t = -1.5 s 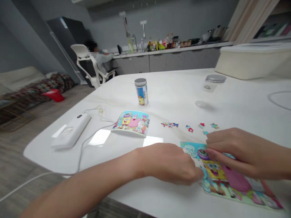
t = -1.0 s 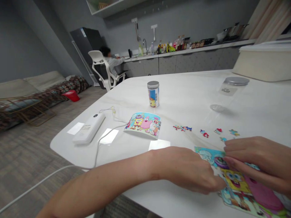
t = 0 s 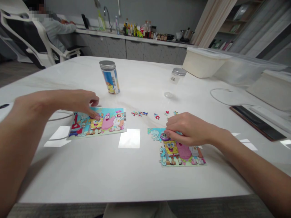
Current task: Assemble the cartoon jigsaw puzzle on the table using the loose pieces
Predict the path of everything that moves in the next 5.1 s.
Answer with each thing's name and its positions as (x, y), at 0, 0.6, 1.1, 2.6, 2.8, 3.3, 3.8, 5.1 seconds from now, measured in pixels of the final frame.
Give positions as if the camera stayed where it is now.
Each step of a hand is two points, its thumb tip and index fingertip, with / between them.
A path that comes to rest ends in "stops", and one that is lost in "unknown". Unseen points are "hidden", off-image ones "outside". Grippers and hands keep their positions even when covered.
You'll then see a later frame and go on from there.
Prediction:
cartoon reference picture card: (109, 116) (130, 118) (147, 114) (147, 114) (147, 113) (147, 113) (147, 113) (128, 114)
right hand: (165, 132)/(180, 139) (158, 115)/(152, 116) (162, 106)/(167, 110) (163, 107)/(168, 110) (163, 107)/(168, 111) (163, 108)/(165, 110) (163, 109)/(163, 109) (174, 157)/(176, 153)

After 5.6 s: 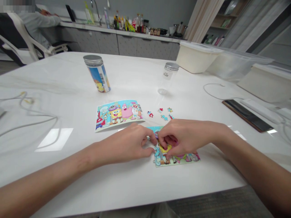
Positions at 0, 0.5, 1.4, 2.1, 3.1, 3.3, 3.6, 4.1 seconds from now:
light blue jigsaw piece: (157, 150) (157, 150) (158, 150) (157, 148) (157, 147) (157, 147) (158, 147) (154, 140)
left hand: (152, 150)/(156, 148) (152, 151)/(157, 149) (155, 147)/(154, 151) (153, 151)/(153, 150) (147, 172)/(152, 174) (147, 172)/(152, 173) (146, 173)/(152, 175) (146, 174)/(155, 169)
right hand: (168, 158)/(170, 151) (170, 157)/(169, 151) (169, 158)/(169, 151) (158, 149)/(159, 149) (159, 147)/(160, 148) (161, 147)/(162, 148) (161, 149)/(159, 150) (154, 136)/(157, 138)

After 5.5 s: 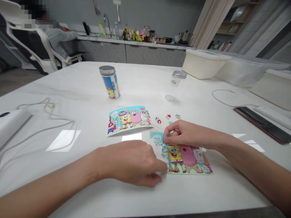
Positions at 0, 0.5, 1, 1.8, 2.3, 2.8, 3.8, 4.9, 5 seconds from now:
cartoon reference picture card: (129, 119) (129, 119) (129, 119) (129, 119) (129, 119) (127, 117) (124, 114) stops
light blue jigsaw piece: (165, 148) (164, 148) (162, 148) (156, 133) (144, 132) stops
teal and yellow jigsaw piece: (178, 116) (178, 116) (178, 116) (178, 116) (178, 116) (177, 116) (165, 142) (164, 146) (165, 146)
left hand: (154, 178)/(154, 177) (155, 181)/(155, 176) (154, 180)/(156, 177) (151, 137)/(149, 142) (140, 128)/(135, 133) unknown
right hand: (165, 143)/(167, 146) (165, 144)/(167, 145) (162, 143)/(166, 145) (176, 103)/(174, 110) (185, 98)/(182, 105) (178, 118)/(178, 117) (168, 140)/(163, 143) (170, 145)/(169, 147) (169, 145)/(169, 147)

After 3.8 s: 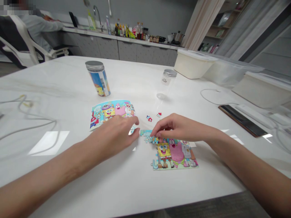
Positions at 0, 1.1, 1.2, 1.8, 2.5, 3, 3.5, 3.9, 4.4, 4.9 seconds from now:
light blue jigsaw piece: (133, 128) (133, 128) (133, 128) (133, 128) (133, 128) (133, 128) (133, 128) (133, 128) (133, 130) (132, 142)
teal and yellow jigsaw piece: (155, 140) (154, 144) (155, 144) (156, 146) (156, 148) (156, 150) (155, 147) stops
left hand: (137, 129)/(137, 126) (149, 144)/(147, 152) (150, 144)/(147, 151) (145, 156)/(152, 152) (145, 156)/(148, 153) (143, 155)/(147, 153) (141, 145)/(141, 145) (141, 146)/(138, 149) (131, 134)/(133, 128) (134, 146)/(131, 140)
right hand: (158, 138)/(153, 141) (159, 142)/(159, 145) (159, 143)/(159, 145) (159, 143)/(160, 145) (160, 143)/(161, 144) (159, 143)/(161, 144) (159, 143)/(161, 145) (158, 126)/(160, 129) (161, 115)/(162, 118) (160, 116)/(161, 119)

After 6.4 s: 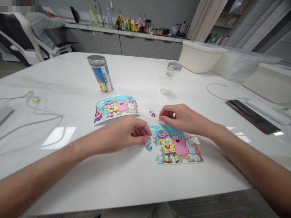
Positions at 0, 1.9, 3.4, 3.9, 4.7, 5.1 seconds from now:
light blue jigsaw piece: (149, 145) (154, 142) (153, 141) (156, 143) (152, 144) (153, 143)
right hand: (161, 118)/(160, 122) (157, 137)/(153, 139) (159, 139)/(158, 146) (161, 139)/(168, 148) (159, 142)/(160, 149) (162, 128)/(170, 136)

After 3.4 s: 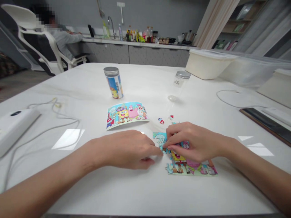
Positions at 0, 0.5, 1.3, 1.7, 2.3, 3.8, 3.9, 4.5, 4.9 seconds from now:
left hand: (150, 160)/(154, 162) (150, 162)/(157, 160) (149, 154)/(153, 157) (147, 151)/(151, 153) (149, 154)/(156, 154) (146, 108)/(153, 108) (145, 113)/(146, 116) (150, 143)/(149, 144) (148, 137)/(150, 143)
right hand: (170, 147)/(168, 154) (172, 148)/(179, 157) (170, 150)/(170, 158) (172, 136)/(180, 145) (172, 133)/(185, 140) (37, 81)/(59, 93) (27, 80)/(52, 94) (174, 141)/(176, 149) (175, 153)/(171, 158)

